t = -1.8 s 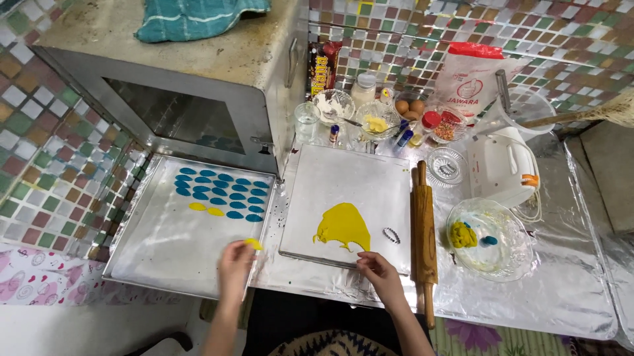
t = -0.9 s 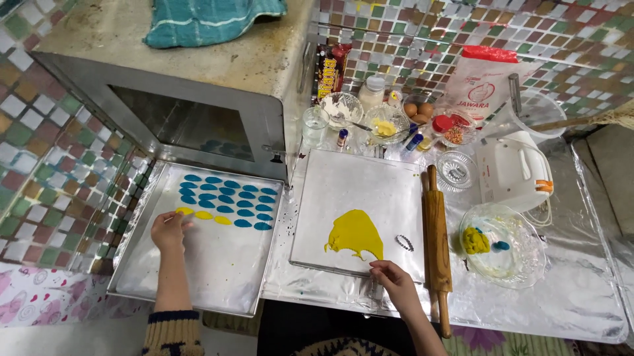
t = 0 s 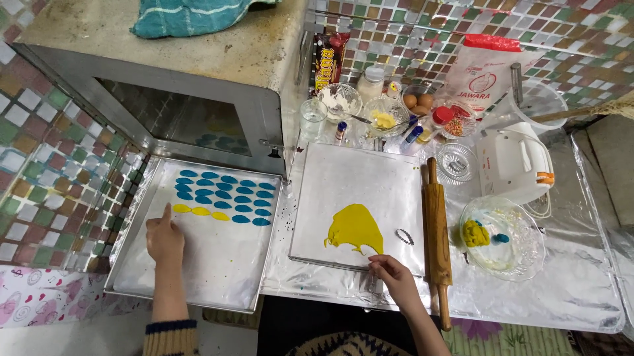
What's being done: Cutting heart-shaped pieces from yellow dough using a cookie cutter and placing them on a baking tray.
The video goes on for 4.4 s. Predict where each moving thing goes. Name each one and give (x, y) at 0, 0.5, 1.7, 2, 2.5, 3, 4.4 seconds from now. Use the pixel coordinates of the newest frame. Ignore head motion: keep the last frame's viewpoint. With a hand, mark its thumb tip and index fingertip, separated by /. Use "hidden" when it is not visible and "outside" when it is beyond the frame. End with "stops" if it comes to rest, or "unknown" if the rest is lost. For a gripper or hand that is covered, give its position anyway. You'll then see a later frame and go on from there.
small metal cookie cutter: (404, 236) (404, 236) (374, 240) stops
left hand: (173, 221)/(165, 205) (322, 282)/(324, 278) (366, 256)/(368, 242) (371, 255)/(372, 236) (369, 254)/(371, 236) (368, 254)/(372, 237) (375, 251)/(375, 234)
right hand: (374, 265)/(368, 260) (387, 256)/(381, 251) (380, 251)/(380, 242) stops

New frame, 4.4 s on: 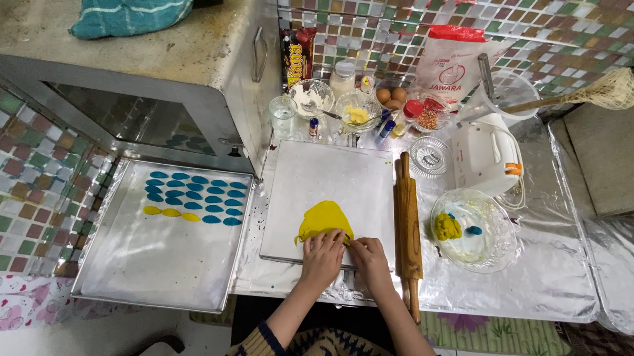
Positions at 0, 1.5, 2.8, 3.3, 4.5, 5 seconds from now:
left hand: (344, 247)/(344, 230) (344, 246)/(346, 233) (344, 248)/(345, 233) (340, 248)/(342, 234) (332, 252)/(331, 231) (333, 251)/(331, 230)
right hand: (351, 250)/(350, 239) (351, 246)/(349, 245) (350, 245)/(348, 240) (351, 243)/(348, 240) (341, 241)/(341, 233) (342, 242)/(342, 234)

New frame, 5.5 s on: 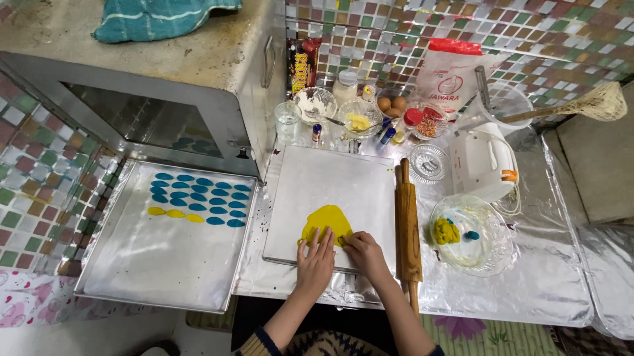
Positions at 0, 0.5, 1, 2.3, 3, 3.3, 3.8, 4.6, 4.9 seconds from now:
small metal cookie cutter: (346, 240) (346, 239) (346, 239) (346, 240) (346, 238) (346, 238) (347, 238) (380, 237) (380, 237)
left hand: (336, 253)/(334, 231) (336, 253)/(333, 230) (336, 253)/(334, 231) (336, 252)/(334, 230) (336, 252)/(332, 230) (335, 250)/(335, 231) (335, 251)/(335, 232) (334, 254)/(336, 241) (335, 255)/(337, 244)
right hand: (344, 246)/(343, 237) (344, 246)/(344, 235) (344, 245)/(343, 234) (349, 249)/(350, 246) (344, 243)/(343, 241) (345, 242)/(345, 242) (348, 241)/(347, 240) (352, 254)/(358, 247) (355, 249)/(358, 246)

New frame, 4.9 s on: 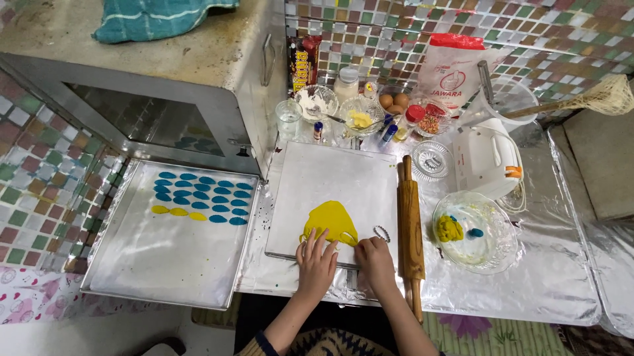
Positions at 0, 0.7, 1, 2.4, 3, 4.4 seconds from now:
left hand: (336, 253)/(338, 242) (351, 245)/(347, 234) (347, 234)/(346, 232) (329, 233)/(328, 231) stops
right hand: (356, 247)/(359, 244) (355, 238)/(354, 237) (361, 239)/(360, 235) (348, 242)/(351, 229) (343, 242)/(349, 228) (341, 241)/(348, 226)

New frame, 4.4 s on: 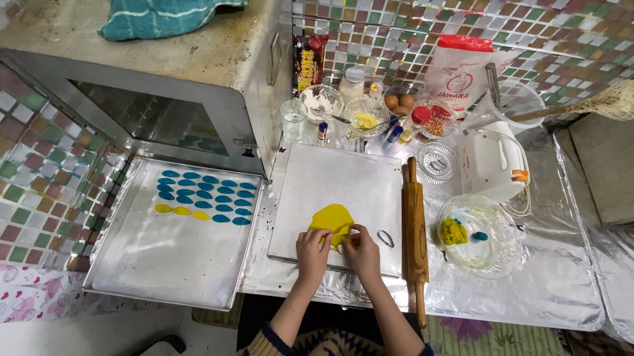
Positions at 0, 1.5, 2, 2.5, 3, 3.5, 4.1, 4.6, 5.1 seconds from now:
leaf-shaped yellow dough piece: hidden (352, 245) (354, 246) (357, 245) (343, 247) (337, 251) stops
left hand: (331, 235)/(330, 232) (338, 253)/(344, 241) (336, 253)/(344, 241) (346, 253)/(344, 241) (341, 252)/(341, 244) (336, 254)/(336, 246) stops
right hand: (344, 243)/(352, 227) (353, 242)/(357, 232) (359, 244)/(357, 238) (363, 248)/(362, 236) (350, 255)/(351, 240) (350, 259)/(348, 242) (350, 261)/(349, 242) (348, 263)/(350, 242) (349, 263)/(344, 248)

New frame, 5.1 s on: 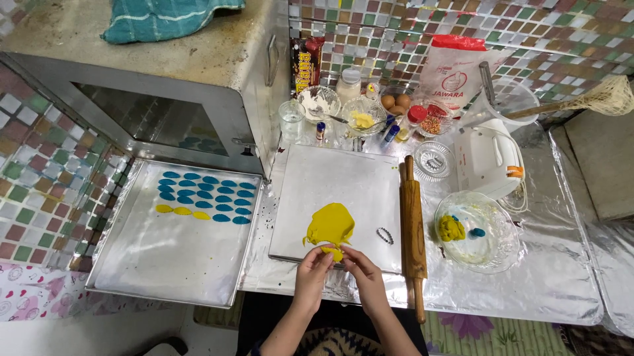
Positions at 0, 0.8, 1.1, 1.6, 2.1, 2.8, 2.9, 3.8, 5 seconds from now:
leaf-shaped yellow dough piece: (333, 253) (331, 253) (328, 252) (328, 260) (325, 268) (326, 253) (327, 253) (237, 231) (238, 231)
left hand: (331, 254)/(332, 247) (330, 254)/(328, 248) (327, 252)/(325, 248) (328, 264)/(330, 253) (324, 270)/(322, 254) (320, 259)/(323, 252) (321, 259)/(322, 252) (236, 236)/(232, 234) (282, 244)/(281, 227)
right hand: (346, 261)/(341, 246) (346, 264)/(341, 245) (343, 266)/(340, 243) (339, 261)/(334, 246) (327, 262)/(323, 257) (334, 258)/(335, 253) (333, 259)/(334, 253) (338, 258)/(337, 254) (396, 248)/(396, 237)

